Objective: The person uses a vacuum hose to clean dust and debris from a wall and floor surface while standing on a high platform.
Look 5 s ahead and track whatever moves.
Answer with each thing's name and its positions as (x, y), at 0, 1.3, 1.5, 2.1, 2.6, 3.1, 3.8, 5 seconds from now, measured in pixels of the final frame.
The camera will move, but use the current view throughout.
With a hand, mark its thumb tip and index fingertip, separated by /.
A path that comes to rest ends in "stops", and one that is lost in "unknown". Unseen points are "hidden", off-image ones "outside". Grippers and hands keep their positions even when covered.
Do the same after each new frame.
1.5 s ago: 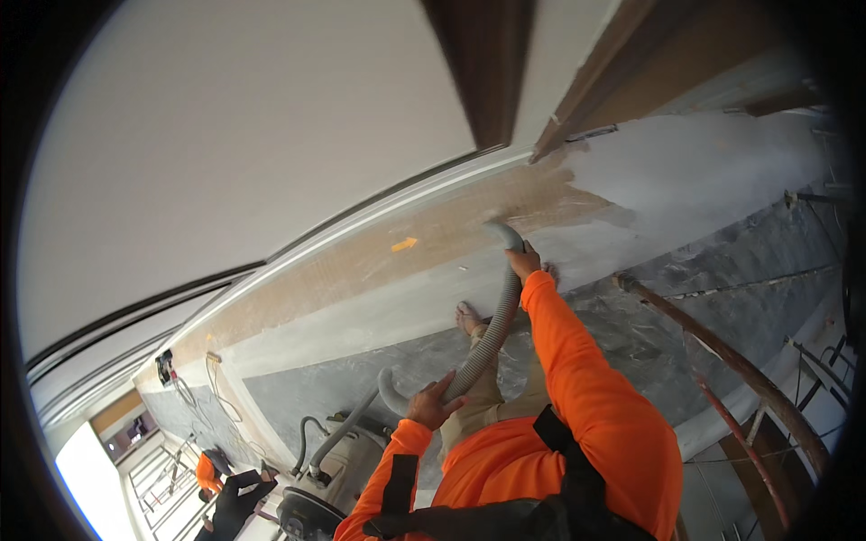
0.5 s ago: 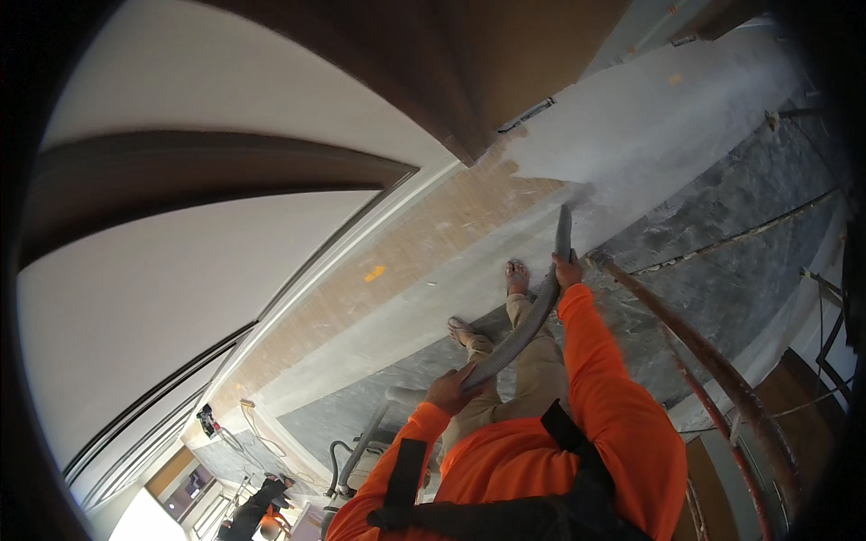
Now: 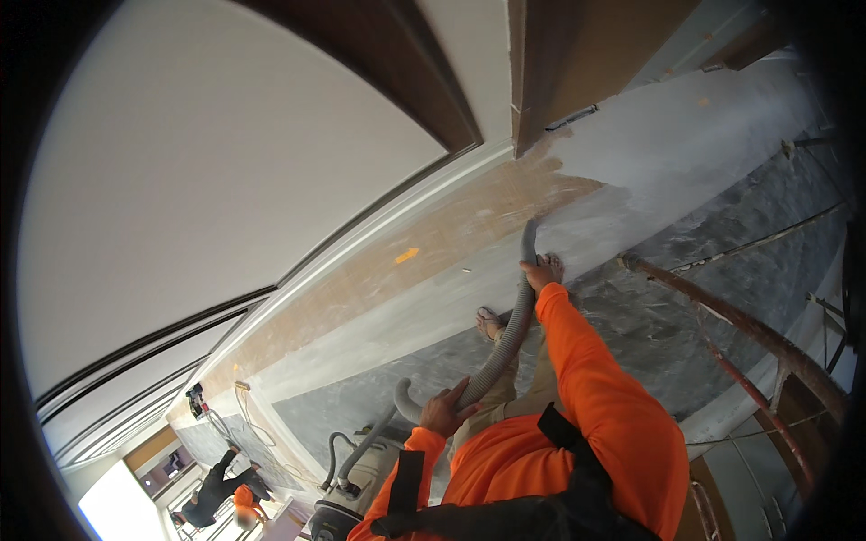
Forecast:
gray corrugated vacuum hose: (502, 356) (584, 343) (552, 350) (495, 373) (593, 364) (563, 390) (529, 414) (602, 405)
left hand: (480, 408)/(465, 376) (563, 376)/(554, 346) (519, 395)/(510, 363) (466, 418)/(457, 387) (573, 397)/(567, 367) (535, 432)/(527, 403) (498, 461)/(493, 431) (579, 439)/(573, 412)
right hand: (521, 263)/(530, 257) (626, 261)/(633, 263) (587, 271)/(593, 272) (535, 283)/(547, 277) (647, 279)/(652, 281) (602, 307)/(607, 306) (567, 332)/(576, 327) (645, 334)/(650, 331)

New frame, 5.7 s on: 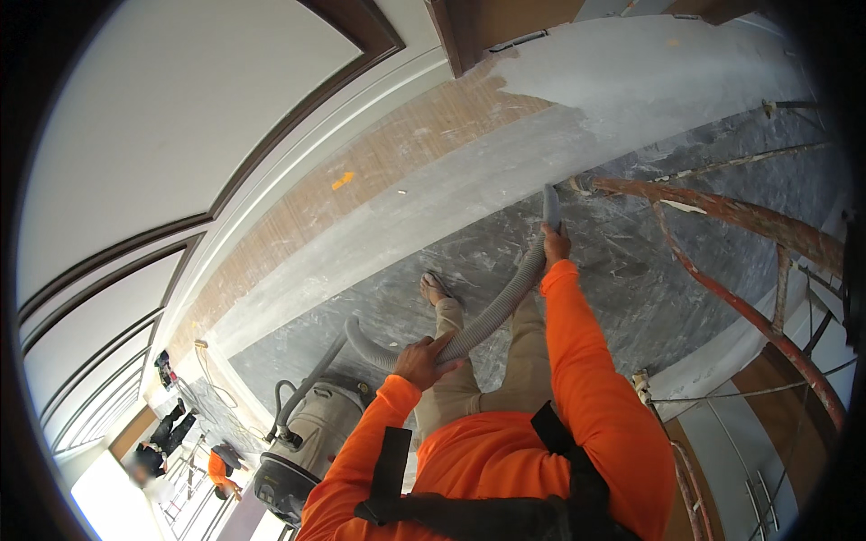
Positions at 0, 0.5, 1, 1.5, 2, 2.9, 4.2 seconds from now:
gray corrugated vacuum hose: (492, 316) (557, 319) (559, 321) (546, 339) (468, 346) (578, 345) (485, 378)
left hand: (461, 366)/(451, 330) (528, 349)/(520, 317) (532, 354)/(525, 318) (514, 372)/(507, 339) (429, 387)/(424, 353) (552, 371)/(553, 340) (449, 423)/(443, 391)
right hand: (543, 223)/(559, 221) (620, 247)/(625, 255) (613, 246)/(617, 249) (603, 277)/(612, 276) (523, 263)/(529, 264) (641, 282)/(647, 284) (525, 293)/(536, 288)

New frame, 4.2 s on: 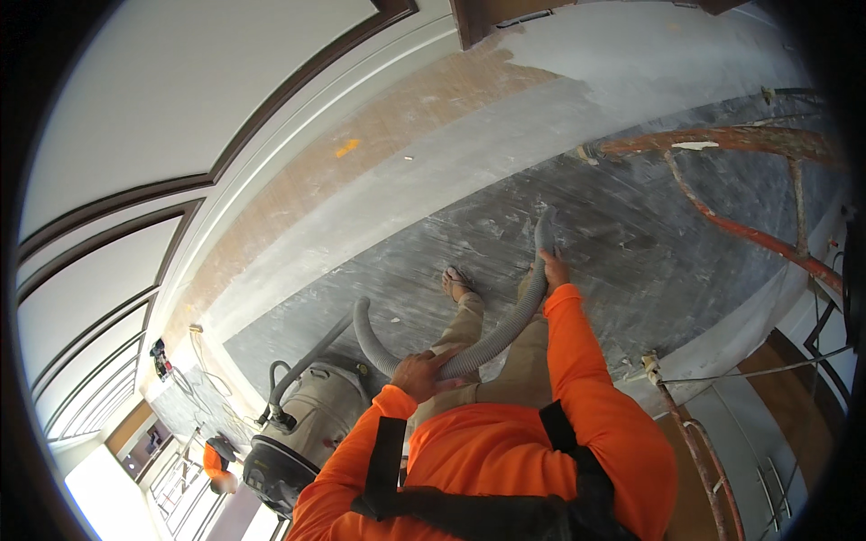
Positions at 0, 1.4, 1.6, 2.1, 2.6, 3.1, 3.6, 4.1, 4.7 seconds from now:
gray corrugated vacuum hose: (501, 337) (514, 334) (466, 323) (434, 291) (512, 219) (527, 102) (549, 30) (576, 10) outside
left hand: (462, 384)/(456, 348) (475, 369)/(472, 330) (424, 364)/(417, 327) (390, 348)/(377, 316) (457, 265)/(451, 221) (487, 111)/(479, 86) (513, 51)/(499, 33) (554, 24)/(533, 9) outside
right hand: (542, 250)/(551, 248) (569, 255)/(564, 262) (512, 233)/(514, 241) (442, 199)/(444, 216) (556, 137)/(566, 150) (585, 59)/(600, 75) (581, 6)/(602, 21) outside/(618, 9) outside

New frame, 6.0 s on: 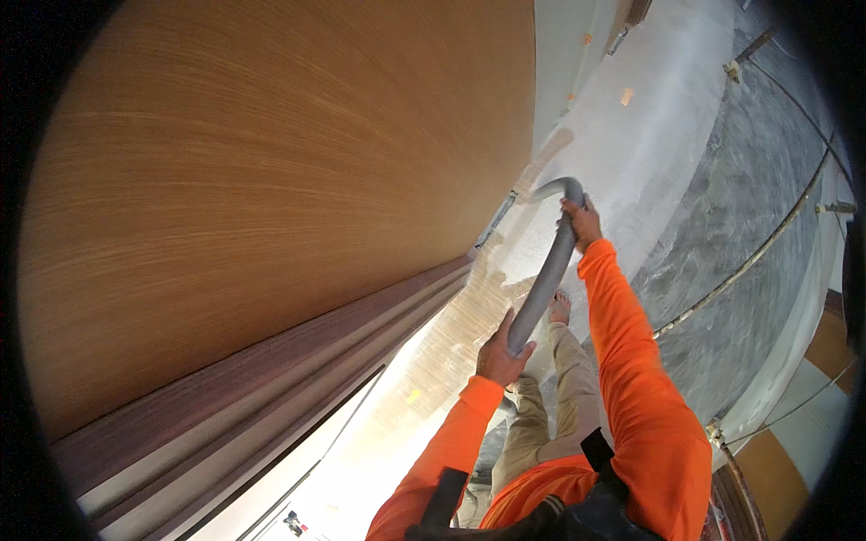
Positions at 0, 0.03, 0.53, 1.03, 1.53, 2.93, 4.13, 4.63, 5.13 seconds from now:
gray corrugated vacuum hose: (543, 288) (547, 285) (545, 292) (499, 369) (562, 321) (574, 326) (536, 357) (585, 335) (548, 349)
left hand: (533, 346)/(507, 310) (539, 341)/(513, 304) (541, 352)/(513, 316) (489, 431)/(467, 397) (544, 379)/(528, 340) (545, 401)/(525, 360) (442, 468)/(427, 453) (475, 454)/(461, 440) (456, 463)/(442, 452)
right hand: (559, 201)/(579, 193) (565, 195)/(585, 188) (543, 209)/(557, 198) (499, 290)/(518, 275) (587, 238)/(597, 231) (615, 236)/(623, 232) (549, 281)/(569, 269) (624, 248)/(643, 244) (559, 277)/(575, 272)

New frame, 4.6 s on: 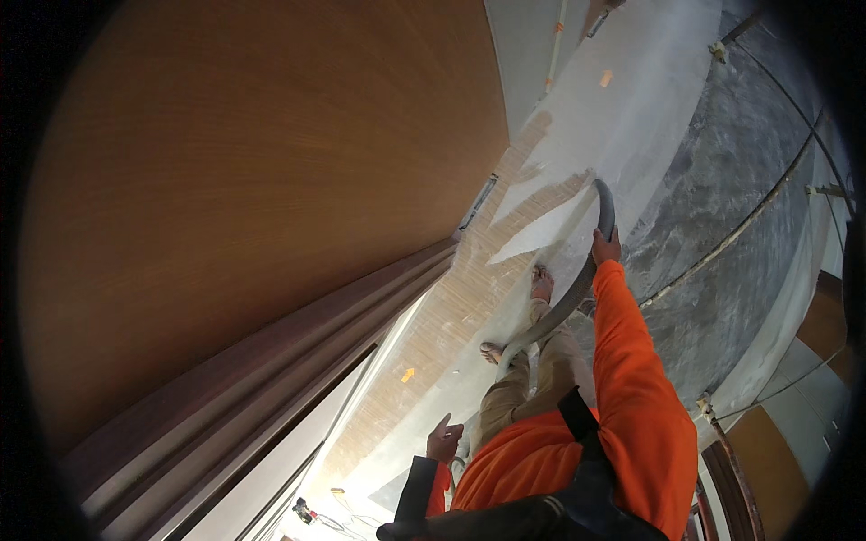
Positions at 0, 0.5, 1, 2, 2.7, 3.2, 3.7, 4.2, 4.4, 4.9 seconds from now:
gray corrugated vacuum hose: (562, 310) (526, 325) (477, 356) (556, 318) (510, 345) (476, 353) (544, 320) (538, 335) (522, 342) (472, 367)
left hand: (462, 426)/(449, 413) (445, 436)/(432, 426) (413, 453)/(402, 443) (448, 427)/(438, 415) (419, 441)/(408, 430) (412, 454)/(404, 446) (433, 435)/(426, 426) (425, 429)/(418, 419) (416, 434)/(409, 424) (407, 453)/(398, 445)
right hand: (595, 227)/(616, 222) (532, 256)/(549, 251) (471, 301)/(491, 288) (591, 240)/(611, 236) (525, 287)/(547, 273) (477, 295)/(501, 280) (581, 250)/(604, 247) (564, 271)/(584, 268) (538, 282)/(559, 277) (473, 309)/(496, 299)

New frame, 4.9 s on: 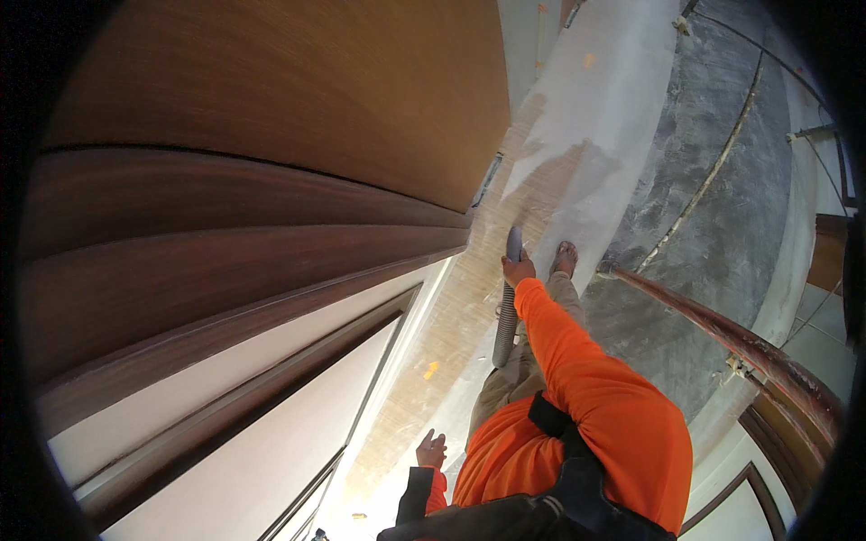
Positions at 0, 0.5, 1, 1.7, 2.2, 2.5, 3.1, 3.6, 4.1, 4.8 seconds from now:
gray corrugated vacuum hose: (507, 322) (571, 275) (600, 261) (564, 290) (562, 288) (594, 275) (605, 290) (559, 299) (579, 283) (594, 294)
left hand: (442, 435)/(431, 429) (462, 407)/(451, 401) (491, 390)/(476, 386) (470, 429)/(455, 421) (473, 435)/(462, 430) (488, 416)/(476, 410) (492, 376)/(481, 369) (465, 422)/(455, 416) (476, 423)/(465, 417) (482, 400)/(468, 394)
right hand: (503, 256)/(523, 249) (594, 205)/(614, 201) (652, 191)/(667, 199) (579, 217)/(596, 218) (588, 213)/(606, 210) (637, 204)/(657, 206) (630, 222)/(640, 226) (560, 234)/(575, 228) (609, 216)/(628, 215) (626, 232)/(639, 241)

